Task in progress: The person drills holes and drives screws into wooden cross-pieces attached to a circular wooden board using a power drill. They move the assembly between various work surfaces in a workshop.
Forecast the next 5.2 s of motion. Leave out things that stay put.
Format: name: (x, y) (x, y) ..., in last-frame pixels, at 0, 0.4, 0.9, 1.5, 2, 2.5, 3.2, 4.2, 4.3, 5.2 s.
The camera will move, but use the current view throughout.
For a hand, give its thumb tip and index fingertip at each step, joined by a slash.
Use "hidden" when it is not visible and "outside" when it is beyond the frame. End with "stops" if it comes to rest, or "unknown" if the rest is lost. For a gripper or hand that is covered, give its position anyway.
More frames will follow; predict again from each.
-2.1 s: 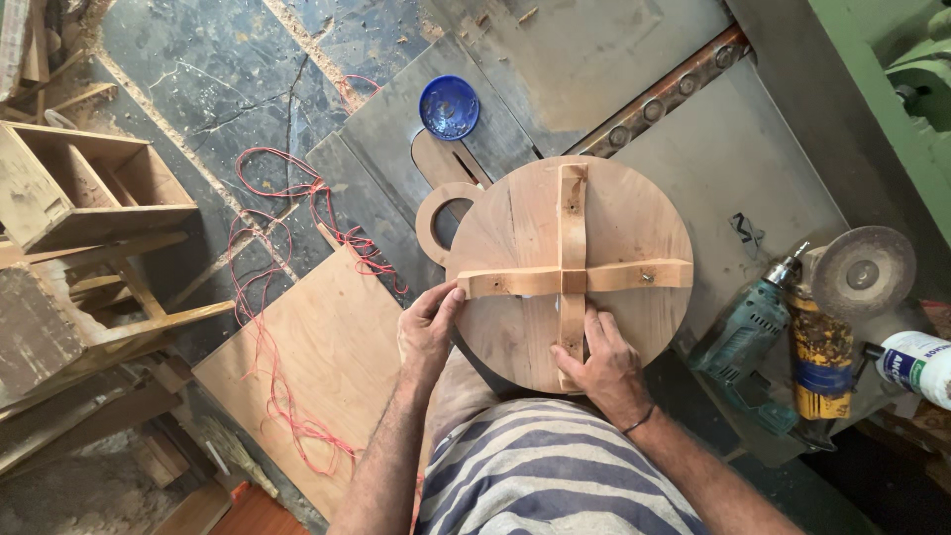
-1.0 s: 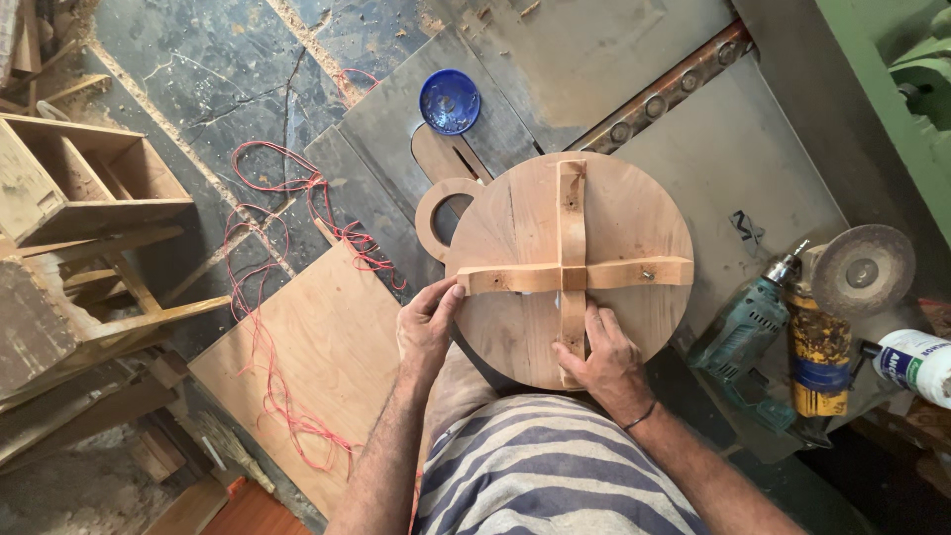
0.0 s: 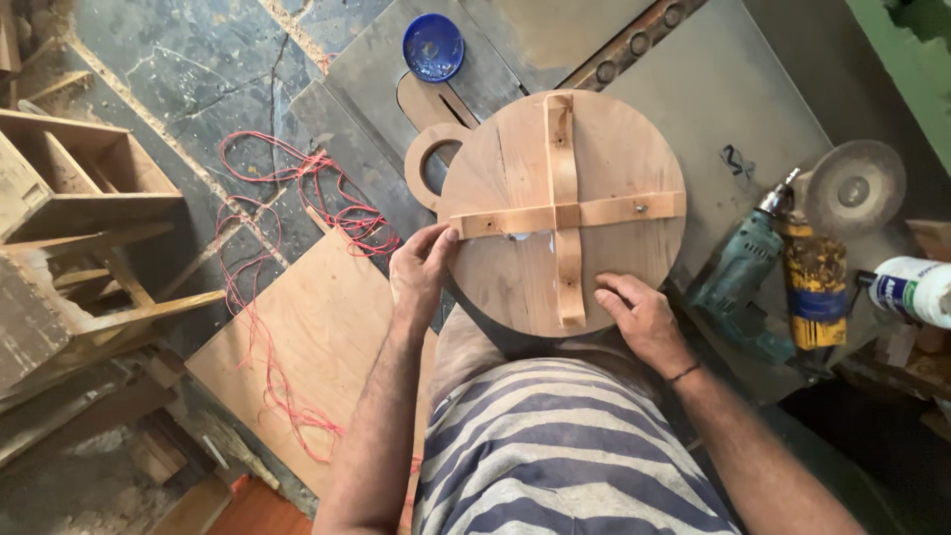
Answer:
left hand: (451, 234)/(446, 226) (455, 237)/(450, 228) (454, 237)/(449, 229) (453, 237)/(450, 229) (453, 236)/(449, 228) (453, 235)/(449, 229) (453, 236)/(450, 229) (455, 238)/(451, 230) (456, 237)/(455, 229) (446, 254)/(445, 247)
right hand: (600, 294)/(602, 279) (558, 295)/(581, 277) (555, 294)/(583, 283) (553, 296)/(583, 287) (553, 297)/(581, 285) (554, 297)/(583, 288) (553, 297)/(585, 288) (561, 297)/(588, 282) (589, 288)/(604, 278) (704, 225)/(710, 210)

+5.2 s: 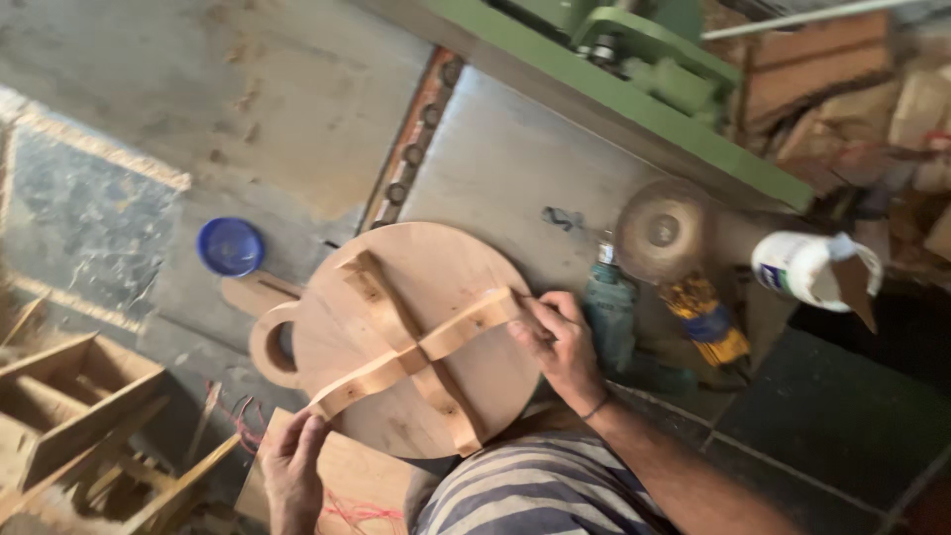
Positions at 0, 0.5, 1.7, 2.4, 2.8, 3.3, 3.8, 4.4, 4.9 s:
wooden cross-piece: (413, 358) (429, 360) (358, 377) (376, 366) (376, 368) (383, 358) (397, 349) (392, 366) (389, 362)
left hand: (312, 423)/(314, 409) (324, 427)/(324, 410) (437, 481)/(383, 430) (437, 464)/(396, 426) (439, 463)/(399, 426) (443, 473)/(395, 430) (447, 476)/(407, 439) stops
right hand: (515, 325)/(523, 298) (537, 322)/(534, 309) (295, 297)/(276, 268) (309, 300)/(288, 270) (308, 305)/(289, 273) (319, 295)/(300, 266) (338, 283)/(316, 252) (333, 302)/(316, 283) (330, 301)/(315, 277)

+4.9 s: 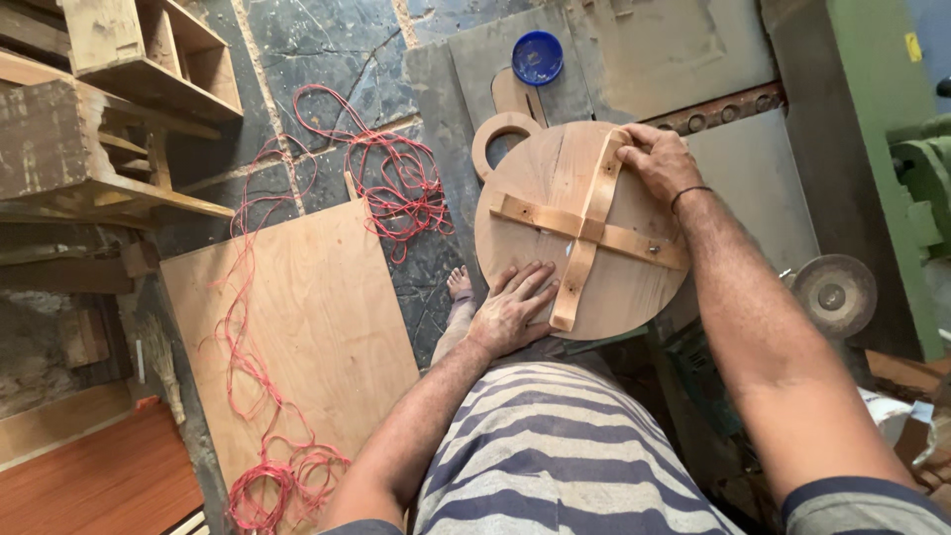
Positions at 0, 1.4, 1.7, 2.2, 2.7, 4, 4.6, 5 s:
wooden cross-piece: (591, 229) (624, 238) (623, 229) (617, 225) (619, 247) (630, 238) (619, 231) (620, 237)
left hand: (548, 332)/(555, 286) (517, 249)/(508, 215) (516, 241)/(508, 205) (518, 217)/(502, 200) (494, 233)/(485, 222) (508, 225)/(496, 218) (517, 221)/(509, 214) (521, 215)/(516, 206)
right hand: (620, 152)/(621, 131) (728, 276)/(742, 277) (727, 270)/(741, 273) (700, 277)/(712, 271) (731, 304)/(745, 286) (729, 283)/(734, 279) (711, 292)/(720, 291) (712, 307)/(721, 308)

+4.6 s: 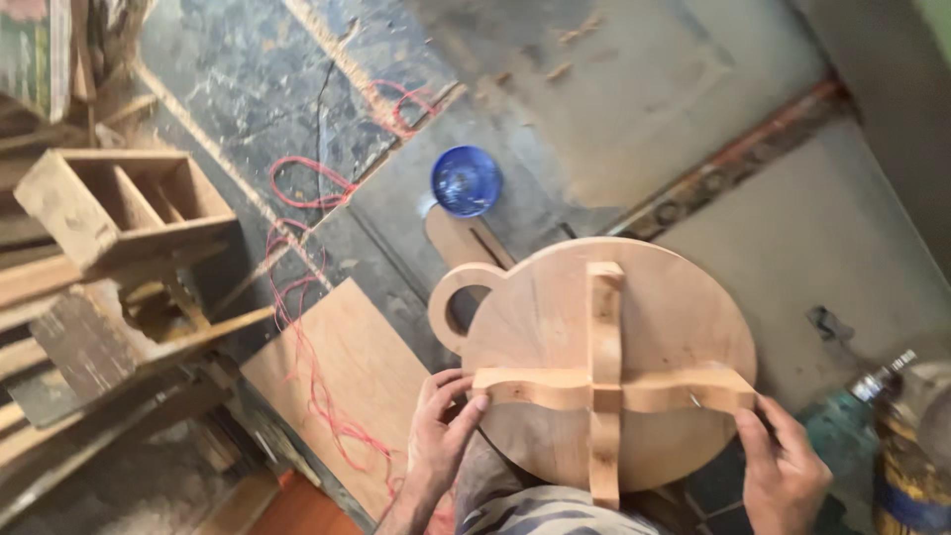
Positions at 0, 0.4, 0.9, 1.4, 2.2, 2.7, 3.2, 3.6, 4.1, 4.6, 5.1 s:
teal power drill: (829, 431) (829, 431) (829, 431) (829, 431) outside outside outside outside outside outside outside
wooden cross-piece: (605, 395) (606, 412) (607, 411) (603, 434) (603, 434) (591, 401) (587, 408) (600, 399) (603, 398) (607, 402) (616, 401)
left hand: (484, 403)/(477, 383) (481, 411)/(477, 388) (485, 403)/(478, 385) (453, 430)/(448, 417) (605, 500)/(580, 470) (659, 443)/(660, 399) (659, 444)/(666, 404) (648, 428)/(664, 397) (650, 427)/(664, 396) (654, 427)/(667, 395) (664, 429)/(671, 394)
right hand: (749, 415)/(763, 402) (755, 434)/(768, 424) (748, 424)/(764, 408) (749, 519)/(850, 502) outside outside outside outside outside outside outside

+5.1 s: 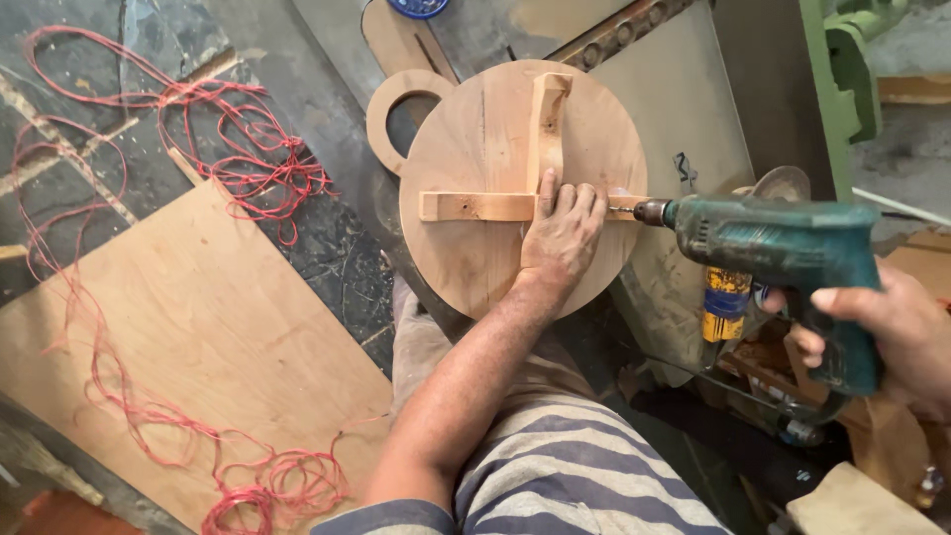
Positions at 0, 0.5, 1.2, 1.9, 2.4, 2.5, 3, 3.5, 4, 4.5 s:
teal power drill: (773, 242) (761, 252) (751, 248) (738, 267) (700, 331) (699, 339) (689, 359) (691, 361) (694, 363) (706, 363)
right hand: (814, 303)/(785, 289) (793, 318)/(795, 290) (791, 323)/(789, 261) (760, 337)/(765, 280) (725, 364)/(717, 301) (725, 367)/(717, 310) (720, 374)/(711, 329) (716, 377)/(706, 335) (721, 375)/(710, 337) (743, 380)/(729, 344)

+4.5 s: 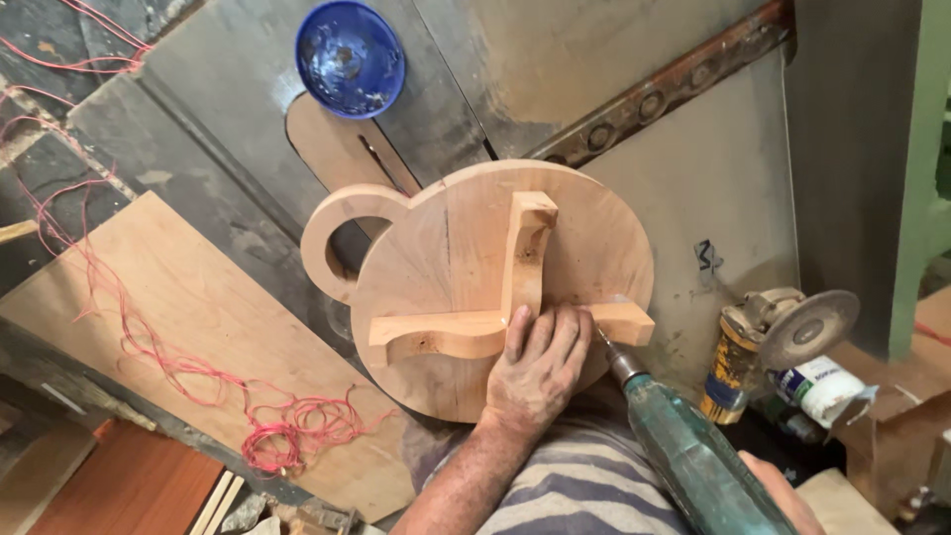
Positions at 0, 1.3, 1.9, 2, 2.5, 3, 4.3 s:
teal power drill: (698, 458) (702, 459) (681, 463) (691, 459) (679, 459) (686, 453) (698, 457)
right hand: (733, 491)/(733, 436) (730, 480)/(726, 436) (720, 471)/(715, 433) (720, 475)/(714, 437) (721, 474)/(713, 439) (719, 465)/(710, 433) (731, 468)/(724, 432)

